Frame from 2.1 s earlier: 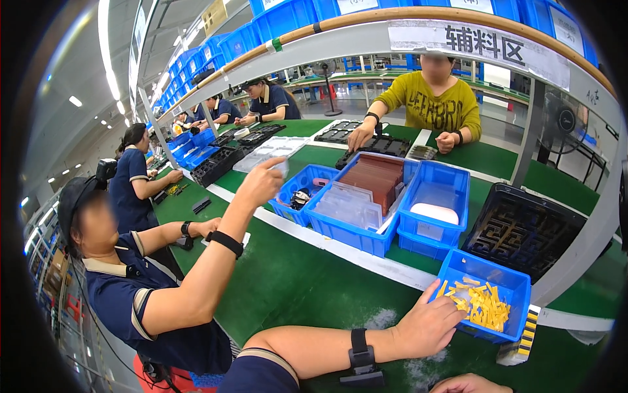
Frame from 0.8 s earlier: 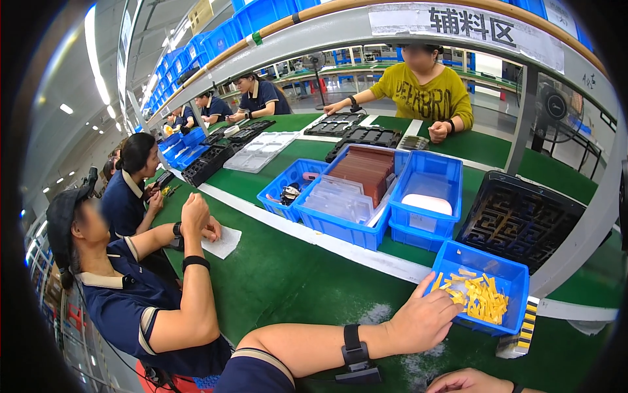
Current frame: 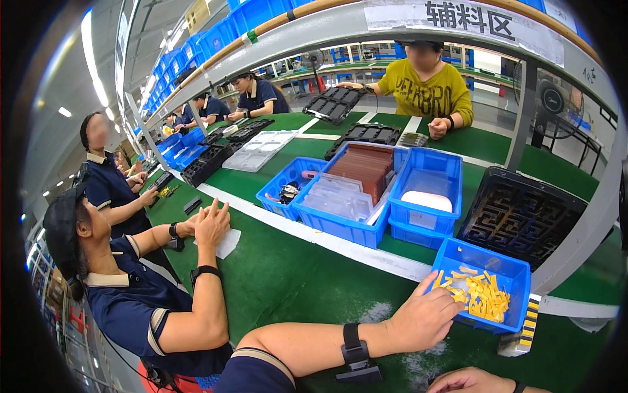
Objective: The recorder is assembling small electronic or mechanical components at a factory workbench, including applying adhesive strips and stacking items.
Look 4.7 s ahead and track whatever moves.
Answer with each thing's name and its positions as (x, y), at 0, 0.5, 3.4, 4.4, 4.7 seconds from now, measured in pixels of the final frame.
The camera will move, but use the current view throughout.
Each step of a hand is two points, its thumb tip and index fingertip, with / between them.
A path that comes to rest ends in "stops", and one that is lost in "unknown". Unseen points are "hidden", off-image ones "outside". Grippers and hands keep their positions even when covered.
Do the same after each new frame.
left hand: (448, 322)/(463, 304) (446, 322)/(462, 305) (449, 322)/(463, 304) (451, 321)/(467, 300) outside

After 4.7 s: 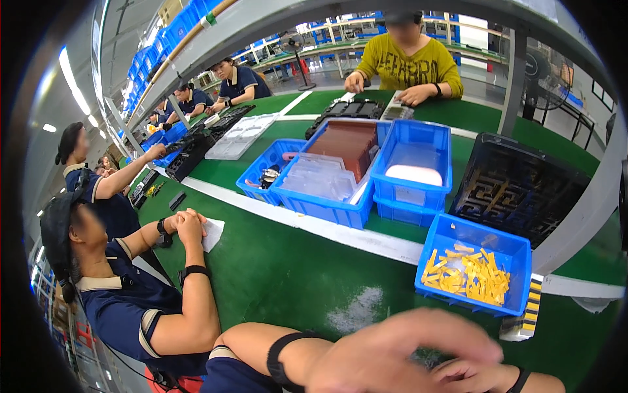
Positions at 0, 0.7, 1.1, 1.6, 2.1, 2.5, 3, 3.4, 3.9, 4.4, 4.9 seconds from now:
left hand: outside (406, 353)/(451, 367) outside outside outside outside outside outside/(461, 392) (448, 311)/(459, 283) (436, 305)/(445, 287) (437, 306)/(444, 288)

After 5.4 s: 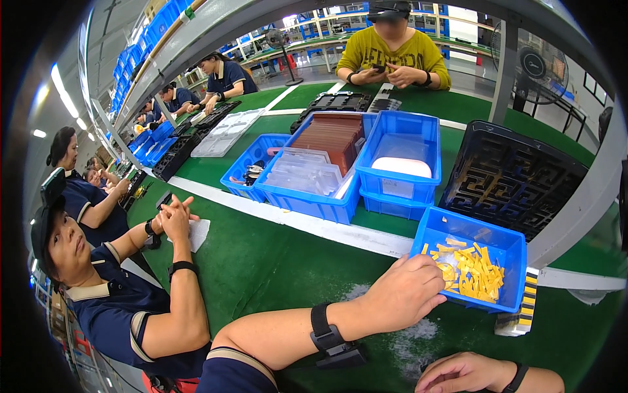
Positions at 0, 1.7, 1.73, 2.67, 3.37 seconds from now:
right hand: (433, 392)/(421, 391) (466, 348)/(460, 337) (464, 350)/(458, 341) (443, 375)/(435, 371) (443, 386)/(432, 378)

